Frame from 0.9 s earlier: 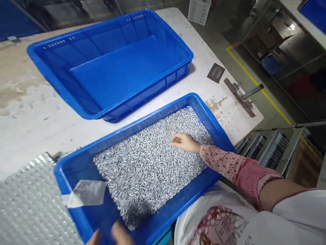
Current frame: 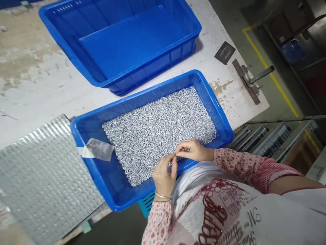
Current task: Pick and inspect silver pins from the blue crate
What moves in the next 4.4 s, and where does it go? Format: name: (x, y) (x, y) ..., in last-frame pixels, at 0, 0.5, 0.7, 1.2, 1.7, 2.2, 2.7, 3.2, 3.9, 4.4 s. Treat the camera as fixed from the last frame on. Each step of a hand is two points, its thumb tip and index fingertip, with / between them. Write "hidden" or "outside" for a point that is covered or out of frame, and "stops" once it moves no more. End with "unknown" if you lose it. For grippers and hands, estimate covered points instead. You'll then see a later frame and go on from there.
small silver pin: (175, 154) (176, 161) (176, 163) stops
left hand: (175, 160)/(176, 156) (175, 164)/(176, 164) (173, 166)/(176, 167) (176, 168)/(175, 166) (176, 169)/(177, 168) (177, 168)/(176, 166) (177, 168)/(177, 168) (177, 167)/(177, 167) stops
right hand: (177, 155)/(177, 155) (178, 161)/(179, 162) (178, 163)/(179, 164) (179, 166)/(179, 165) stops

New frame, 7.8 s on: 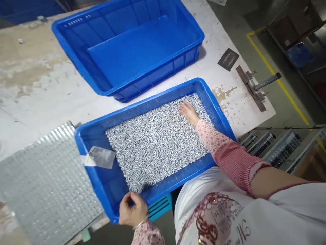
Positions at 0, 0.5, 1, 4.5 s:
left hand: (133, 193)/(130, 192) (130, 203)/(139, 199) (92, 216)/(93, 208) unknown
right hand: (182, 106)/(181, 103) (202, 125)/(202, 125) (204, 155)/(204, 153) outside

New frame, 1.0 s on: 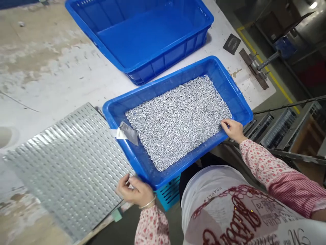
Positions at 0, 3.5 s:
right hand: (223, 123)/(222, 123) (290, 225)/(291, 225)

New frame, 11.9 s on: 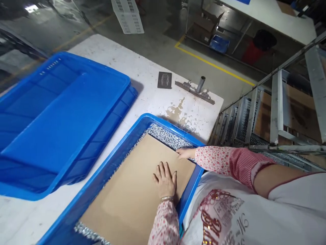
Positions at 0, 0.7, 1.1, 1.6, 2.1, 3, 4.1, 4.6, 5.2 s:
left hand: (172, 171)/(163, 162) (164, 179)/(151, 172) (143, 194)/(125, 189) (186, 175)/(181, 165) (181, 169)/(181, 160) (181, 169)/(181, 160) (183, 153)/(182, 145) (179, 151)/(177, 145) (164, 137)/(163, 135)
right hand: (173, 159)/(172, 155) (174, 159)/(175, 154) (175, 160)/(174, 158) (176, 158)/(175, 160) (184, 147)/(182, 143) (185, 147)/(183, 143) (190, 160)/(188, 162) stops

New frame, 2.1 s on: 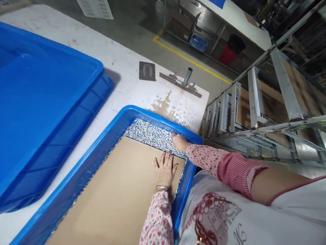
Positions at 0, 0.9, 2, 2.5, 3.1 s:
left hand: (174, 164)/(173, 155) (174, 164)/(173, 155) (174, 148)/(172, 140) (170, 146)/(167, 140) (152, 132)/(150, 131)
right hand: (175, 141)/(172, 138) (176, 141)/(174, 138) (184, 151)/(182, 154) stops

